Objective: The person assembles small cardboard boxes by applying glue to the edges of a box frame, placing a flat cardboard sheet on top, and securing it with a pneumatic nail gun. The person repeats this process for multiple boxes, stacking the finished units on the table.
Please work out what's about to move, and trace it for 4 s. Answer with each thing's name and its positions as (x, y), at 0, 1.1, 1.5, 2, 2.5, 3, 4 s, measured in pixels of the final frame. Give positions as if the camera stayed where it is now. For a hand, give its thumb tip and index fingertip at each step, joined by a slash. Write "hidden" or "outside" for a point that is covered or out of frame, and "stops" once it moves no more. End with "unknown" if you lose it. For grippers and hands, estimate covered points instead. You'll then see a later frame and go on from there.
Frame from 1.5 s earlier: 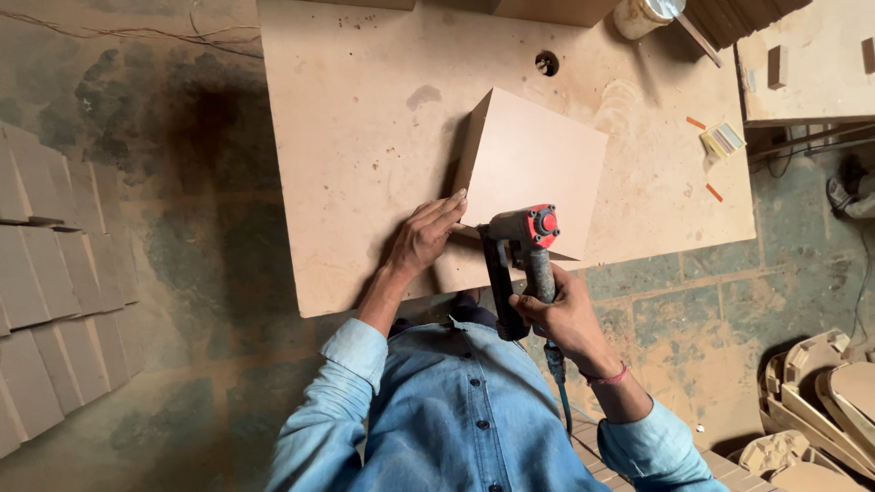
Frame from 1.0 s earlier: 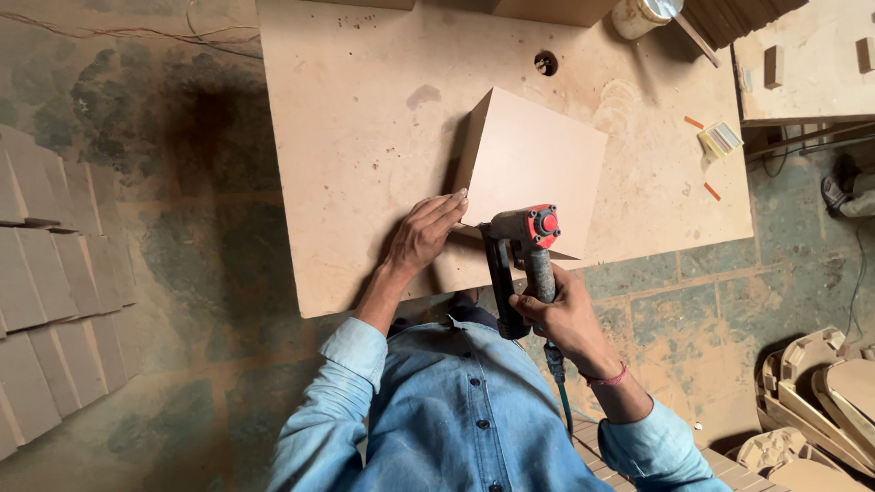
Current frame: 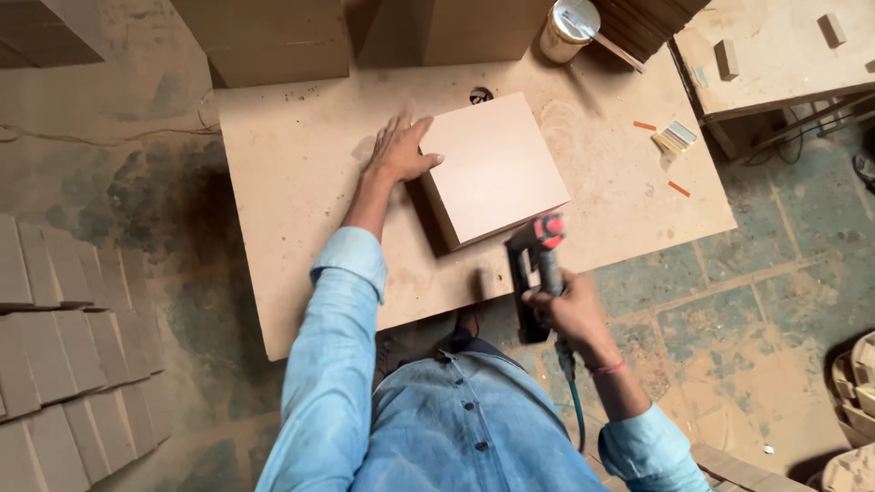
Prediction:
square cardboard box: (491, 169) (491, 201) (493, 201) (491, 199) stops
red and grey pneumatic nail gun: (536, 267) (591, 291) (590, 294) (554, 288) (536, 287) (534, 290) (506, 288)
left hand: (453, 156)/(440, 108) (443, 264)/(439, 246) (445, 264)/(439, 247) (437, 260)/(438, 247) (435, 259)/(438, 247) (436, 257)/(439, 247) (427, 231)/(440, 208)
right hand: (527, 295)/(535, 289) (583, 328)/(582, 304) (579, 328)/(589, 327) (552, 328)/(552, 304) (533, 327)/(534, 301) (530, 329)/(533, 308) (501, 327)/(511, 320)

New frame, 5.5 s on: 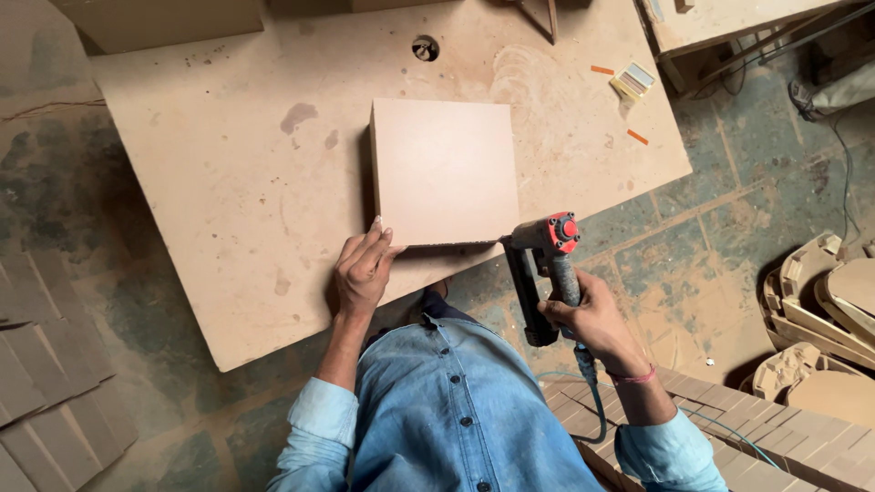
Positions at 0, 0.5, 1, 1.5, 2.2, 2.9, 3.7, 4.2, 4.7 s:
square cardboard box: (443, 172) (443, 169) (443, 170) (442, 170) (448, 170) (449, 110) (419, 166) (417, 169) (419, 177)
red and grey pneumatic nail gun: (544, 265) (500, 264) (459, 261) (452, 263) (580, 160) (569, 139) stops
wooden glue spreader stick: (552, 18) (552, 18) (552, 18) (552, 18) (552, 18) (552, 18) outside outside outside
left hand: (398, 247)/(387, 230) (394, 246)/(390, 236) (374, 258)/(388, 235) (370, 260)/(390, 235) (374, 206)/(364, 182) (324, 63)/(326, 84) (357, 218)/(344, 219) (322, 265)/(342, 245) (356, 238)/(350, 237)
right hand: (542, 305)/(538, 276) (501, 306)/(499, 277) (463, 306)/(459, 274) (457, 307)/(454, 277) (578, 166)/(571, 155) (528, 104)/(499, 77) (532, 5)/outside outside outside

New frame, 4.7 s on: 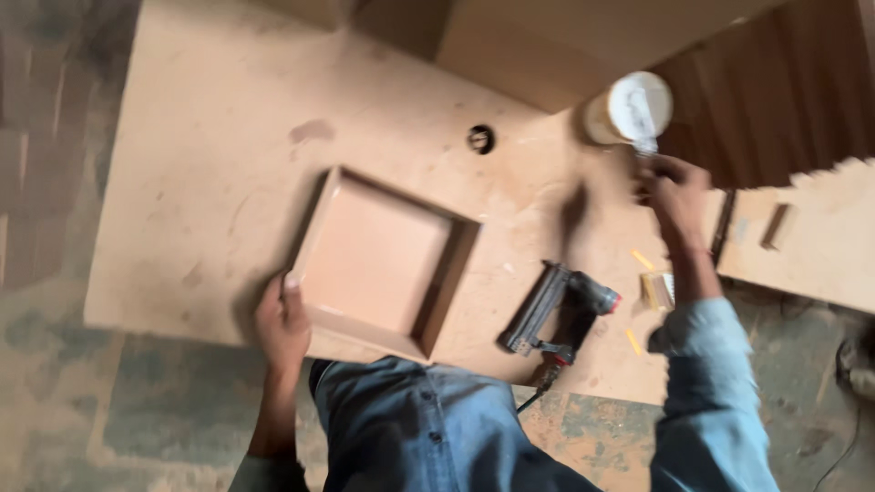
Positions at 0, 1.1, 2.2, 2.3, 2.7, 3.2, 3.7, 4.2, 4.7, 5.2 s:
square cardboard box: (386, 264) (373, 254) (369, 280) (369, 280) (371, 281) (392, 266) (370, 269) (374, 268) (400, 264) (405, 275)
wooden glue spreader stick: (645, 139) (484, 238) (387, 383) (385, 381) (369, 370) (425, 387) (356, 385) (481, 362) (436, 383) (343, 379)
left hand: (291, 280)/(294, 269) (283, 240)/(278, 226) (250, 293)/(257, 273) (236, 288)/(246, 269) (270, 250)/(311, 228) (346, 328)/(341, 318) (323, 305)/(329, 289) (279, 269)/(311, 244) (358, 340)/(343, 327) (319, 265)/(318, 244)
right hand: (648, 171)/(637, 164) (515, 268)/(497, 244) (395, 419)/(397, 397) (395, 419)/(399, 398) (363, 412)/(368, 389) (408, 410)/(426, 395) (360, 428)/(362, 401) (471, 391)/(485, 373) (423, 410)/(439, 394) (339, 432)/(351, 392)

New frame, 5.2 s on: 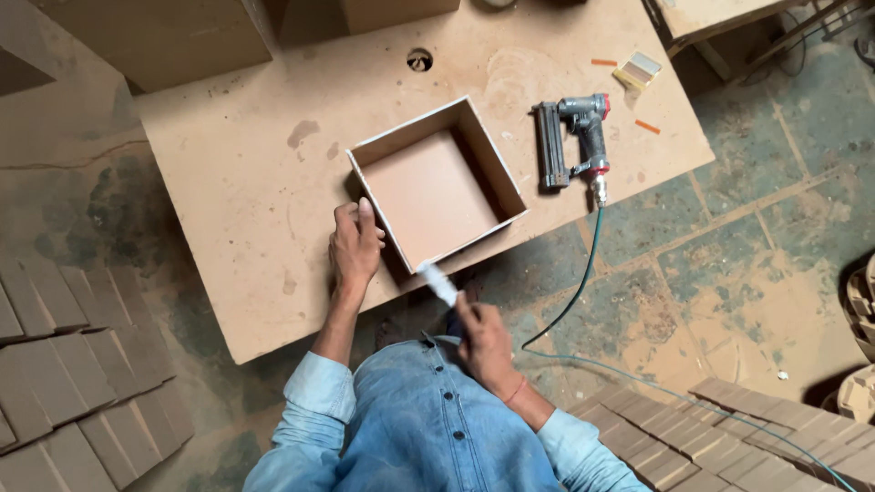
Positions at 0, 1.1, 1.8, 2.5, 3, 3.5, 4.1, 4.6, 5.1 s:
wooden glue spreader stick: (447, 294) outside outside stops
flat square cardboard sheet: hidden hidden outside (480, 138) (427, 171) (428, 174) (427, 177) (424, 179) (422, 182)
left hand: (368, 205)/(359, 206) (323, 253)/(319, 255) (312, 235)/(305, 238) (470, 255)/(399, 196) (431, 252)/(376, 224) (429, 250)/(380, 221) (420, 262)/(384, 232) (417, 265)/(382, 240) (412, 268)/(381, 241)
right hand: (473, 333)/(458, 290) outside outside (550, 143)/(552, 134) (487, 159)/(485, 135) (485, 165)/(484, 142) (517, 213)/(513, 199) (520, 214)/(511, 202) (574, 144)/(592, 122)

